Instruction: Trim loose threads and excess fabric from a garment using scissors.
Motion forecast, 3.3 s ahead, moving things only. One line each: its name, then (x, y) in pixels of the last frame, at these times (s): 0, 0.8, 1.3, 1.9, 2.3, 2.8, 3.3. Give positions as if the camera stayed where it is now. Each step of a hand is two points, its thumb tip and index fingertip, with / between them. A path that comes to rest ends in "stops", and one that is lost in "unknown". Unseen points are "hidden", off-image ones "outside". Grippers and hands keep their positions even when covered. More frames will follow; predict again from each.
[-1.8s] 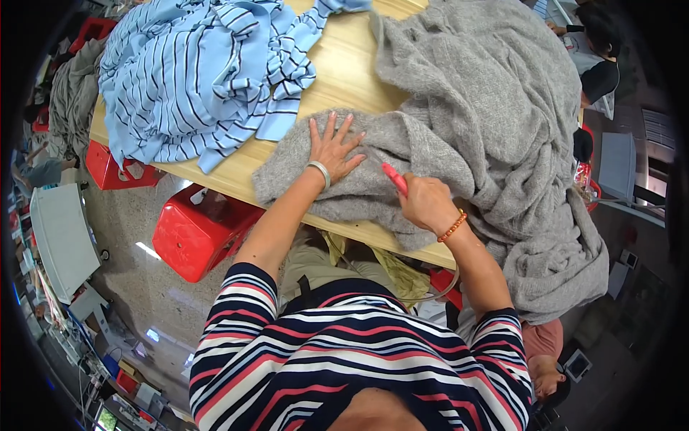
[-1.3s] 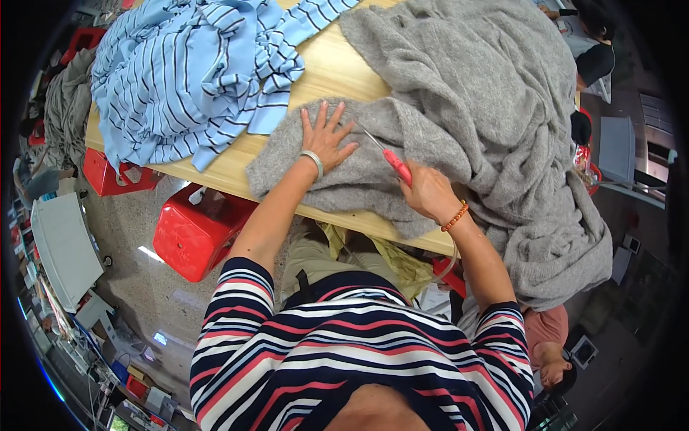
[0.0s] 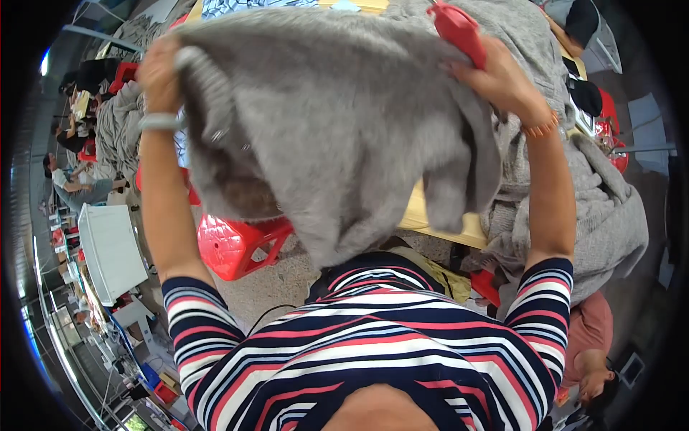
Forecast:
red-handled trimming tool with metal tip: (456, 30) (410, 172) (423, 182) (381, 160) (418, 186) (385, 157) (442, 183)
grey knit cardigan: (334, 129) (328, 148) (334, 147) (336, 149) (336, 149) (344, 150) (373, 157)
left hand: (177, 43)/(180, 38) (386, 176)/(392, 155) (405, 211)/(405, 192) (388, 174)/(382, 150) (388, 177)/(380, 150) (313, 179)/(286, 165) (385, 194)/(378, 173)
right hand: (451, 69)/(448, 46) (417, 190)/(419, 177) (430, 196)/(431, 183) (390, 169)/(396, 163) (420, 195)/(428, 188) (397, 173)/(401, 168) (446, 199)/(450, 191)

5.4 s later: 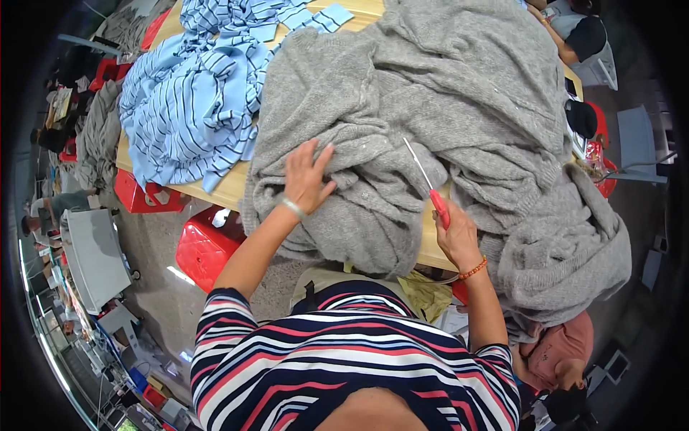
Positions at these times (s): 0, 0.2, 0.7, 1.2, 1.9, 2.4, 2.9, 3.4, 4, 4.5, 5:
red-handled trimming tool with metal tip: (437, 200) (429, 202) (417, 209) (401, 213) (412, 222) (409, 212) (408, 217) (416, 210) (427, 209) (376, 241) (377, 215)
left hand: (328, 181)/(323, 145) (345, 168)/(342, 138) (368, 158)/(362, 149) (359, 163)/(358, 163) (373, 161)/(371, 156) (363, 174)/(361, 167) (363, 162)/(359, 163) (363, 158)/(355, 155) (352, 150)/(349, 148) (326, 181)/(322, 182) (317, 174)/(318, 172)
right hand: (439, 214)/(440, 200) (432, 217)/(434, 202) (425, 226)/(425, 214) (410, 228)/(414, 222) (425, 235)/(427, 230) (417, 231)/(422, 228) (418, 236)/(422, 231) (425, 228)/(426, 219) (431, 225)/(433, 218) (396, 250)/(398, 241) (386, 234)/(390, 225)

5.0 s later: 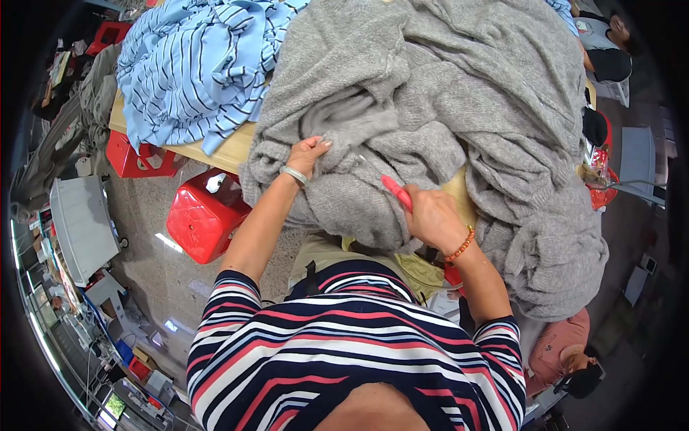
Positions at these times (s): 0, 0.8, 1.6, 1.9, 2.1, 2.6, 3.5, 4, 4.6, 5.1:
red-handled trimming tool with metal tip: (395, 191) (378, 199) (377, 215) (395, 210) (392, 212) (408, 222) (437, 241) (541, 236) (538, 156) (550, 185)
grey knit cardigan: (344, 92) (340, 93) (333, 94) (336, 88) (335, 85) (220, 161) (359, 165) (376, 161) stops
grey knit cardigan: (495, 75) (495, 75) (495, 75) (495, 75) (495, 75) (495, 75) (495, 75) (495, 75) (522, 65) (525, 65)
left hand: (329, 142)/(329, 140) (324, 139)/(327, 132) (309, 153)/(310, 152) (282, 145)/(260, 123) (274, 133)/(263, 118) (202, 286)/(169, 209) (317, 110)/(324, 89) (546, 157)/(561, 144) (518, 151)/(528, 148) (515, 139)/(531, 128)
right hand: (404, 212)/(407, 203) (395, 215)/(400, 209) (394, 229)/(392, 218) (410, 224)/(407, 214) (409, 224)/(408, 217) (371, 177)/(368, 158) (441, 265)/(446, 233) (531, 246)/(544, 228) (540, 173)/(540, 163) (550, 203)/(552, 194)

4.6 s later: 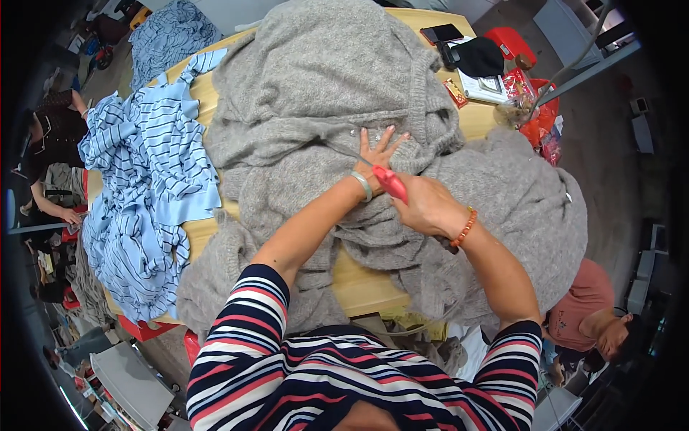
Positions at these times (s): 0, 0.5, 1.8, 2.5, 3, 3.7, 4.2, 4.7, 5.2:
red-handled trimming tool with metal tip: (390, 182) (421, 203) (436, 220) (287, 279) (286, 265) (309, 319) (309, 315) (313, 313) (305, 305)
grey knit cardigan: (328, 92) (331, 90) (303, 104) (243, 258) (240, 278) (261, 253) (266, 249) stops
left hand: (394, 172)/(406, 156) (380, 165)/(389, 139) (221, 113)/(248, 75) (197, 312)/(207, 301) (273, 361)/(274, 353) (259, 273)/(247, 251) (268, 258)/(257, 234) (269, 231)/(267, 222) (264, 232)/(264, 230)
right hand: (400, 201)/(400, 185) (430, 224)/(432, 208) (434, 240)/(436, 227) (297, 295)/(283, 270) (297, 283)/(290, 265) (317, 335)/(309, 314) (320, 329)/(316, 309) (321, 327)/(312, 302) (314, 320)/(314, 300)

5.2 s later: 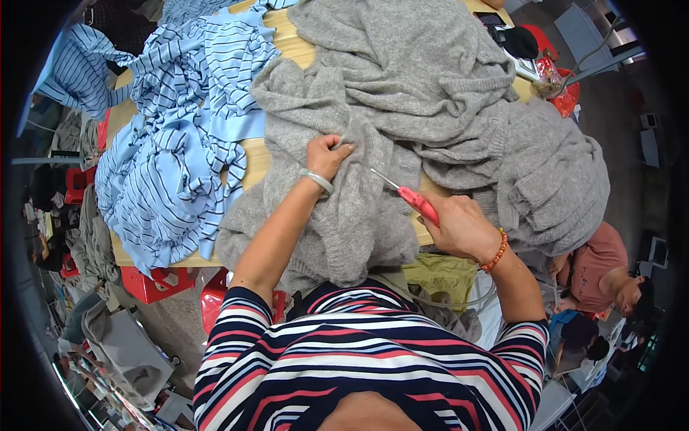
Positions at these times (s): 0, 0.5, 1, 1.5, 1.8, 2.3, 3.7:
red-handled trimming tool with metal tip: (416, 201) (409, 194) (404, 187) (406, 253) (396, 263) (400, 267) (364, 195)
grey knit cardigan: (334, 172) (332, 166) (335, 165) (310, 175) (310, 183) (317, 186) (348, 226)
left hand: (352, 146)/(350, 145) (330, 133)/(328, 132) (336, 131)/(333, 128) (311, 197)/(316, 193) (310, 200)/(317, 195) (321, 201)/(326, 195) (312, 256)/(307, 220)
right hand: (427, 216)/(425, 197) (425, 206)/(417, 191) (421, 200)/(416, 185) (427, 257)/(406, 237) (417, 270)/(397, 248) (419, 274)/(405, 250) (379, 208)/(375, 195)

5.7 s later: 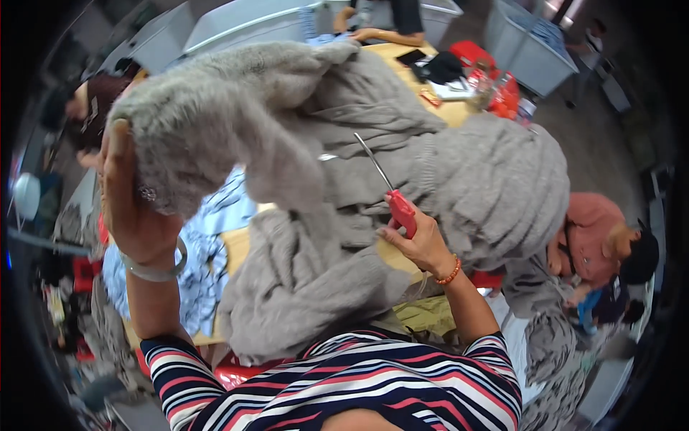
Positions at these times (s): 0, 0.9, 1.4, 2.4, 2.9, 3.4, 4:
red-handled trimming tool with metal tip: (401, 209) (365, 215) (367, 275) (304, 275) (304, 274) (313, 305) (332, 299)
grey knit cardigan: (242, 124) (279, 269) (301, 275) (325, 261) (317, 267) (316, 274) (303, 272)
left hand: (121, 151)/(135, 100) (191, 230)/(201, 224) (307, 287)/(289, 263) (266, 230)/(267, 230) (260, 243)/(265, 239) (270, 274)/(278, 270) (282, 306)/(288, 295)
right hand: (384, 233)/(391, 198) (370, 233)/(368, 214) (372, 289)/(366, 266) (314, 285)/(321, 276) (316, 289)/(320, 277) (325, 317)/(328, 304) (342, 308)/(343, 297)

